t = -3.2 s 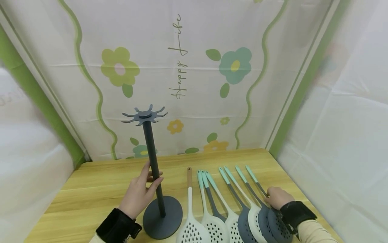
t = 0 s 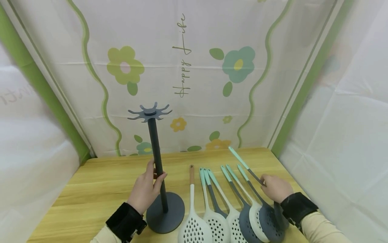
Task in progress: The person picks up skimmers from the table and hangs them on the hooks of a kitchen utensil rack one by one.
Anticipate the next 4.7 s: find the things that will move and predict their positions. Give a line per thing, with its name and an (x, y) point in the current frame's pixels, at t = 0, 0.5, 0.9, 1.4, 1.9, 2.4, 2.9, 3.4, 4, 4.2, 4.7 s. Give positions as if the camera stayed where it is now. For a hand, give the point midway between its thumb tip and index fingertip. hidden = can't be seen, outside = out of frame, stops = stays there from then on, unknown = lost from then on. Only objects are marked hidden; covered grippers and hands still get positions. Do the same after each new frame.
dark gray skimmer with mint handle: (264, 186) (262, 183) (260, 183) (260, 183) (259, 182) (257, 181) (256, 180) (254, 181) (251, 181) stops
right hand: (263, 188) (261, 186) (259, 186) (258, 185) (256, 183) (255, 183) (253, 182) (251, 182) (249, 182) stops

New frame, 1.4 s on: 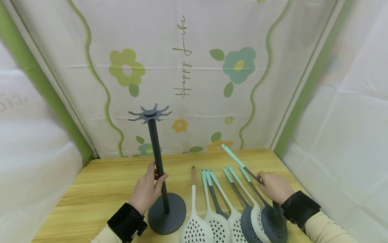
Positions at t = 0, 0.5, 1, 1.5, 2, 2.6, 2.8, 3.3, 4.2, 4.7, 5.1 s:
dark gray skimmer with mint handle: (261, 184) (261, 183) (259, 182) (257, 181) (255, 182) (253, 181) (252, 181) (251, 180) (248, 179) (247, 178) (244, 177)
right hand: (259, 186) (258, 184) (256, 184) (254, 183) (252, 183) (250, 183) (250, 183) (249, 183) (244, 182) (243, 182) (241, 181)

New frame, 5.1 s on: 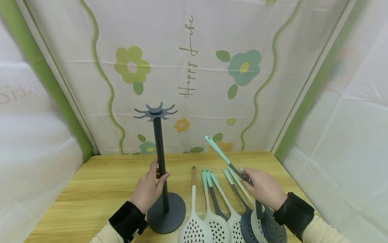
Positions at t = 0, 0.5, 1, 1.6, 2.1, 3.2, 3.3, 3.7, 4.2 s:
dark gray skimmer with mint handle: (246, 180) (241, 176) (235, 176) (228, 177) (222, 173) (215, 170) (214, 170) (212, 169) (205, 164)
right hand: (242, 183) (239, 180) (233, 181) (226, 184) (219, 182) (211, 179) (210, 179) (209, 179) (203, 174)

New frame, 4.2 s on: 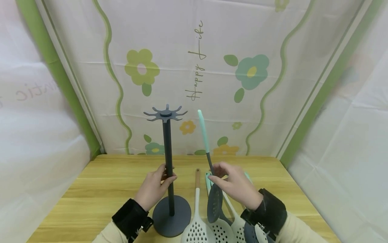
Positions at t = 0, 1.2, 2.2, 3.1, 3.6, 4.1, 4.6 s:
dark gray skimmer with mint handle: (211, 166) (203, 161) (201, 161) (193, 163) (188, 163) (183, 161) (183, 158)
right hand: (208, 176) (201, 171) (199, 171) (190, 173) (186, 172) stops

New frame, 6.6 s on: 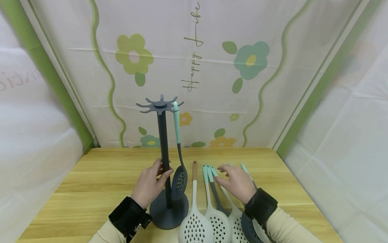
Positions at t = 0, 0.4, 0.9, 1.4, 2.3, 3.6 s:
right hand: (216, 176) (219, 176) (224, 176) (230, 176) (238, 179) (253, 184)

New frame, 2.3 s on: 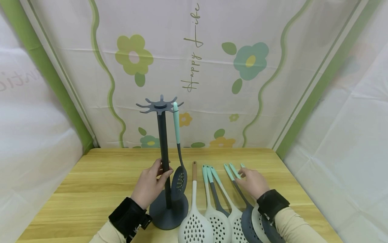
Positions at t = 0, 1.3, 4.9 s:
right hand: (238, 179) (252, 184) (261, 196)

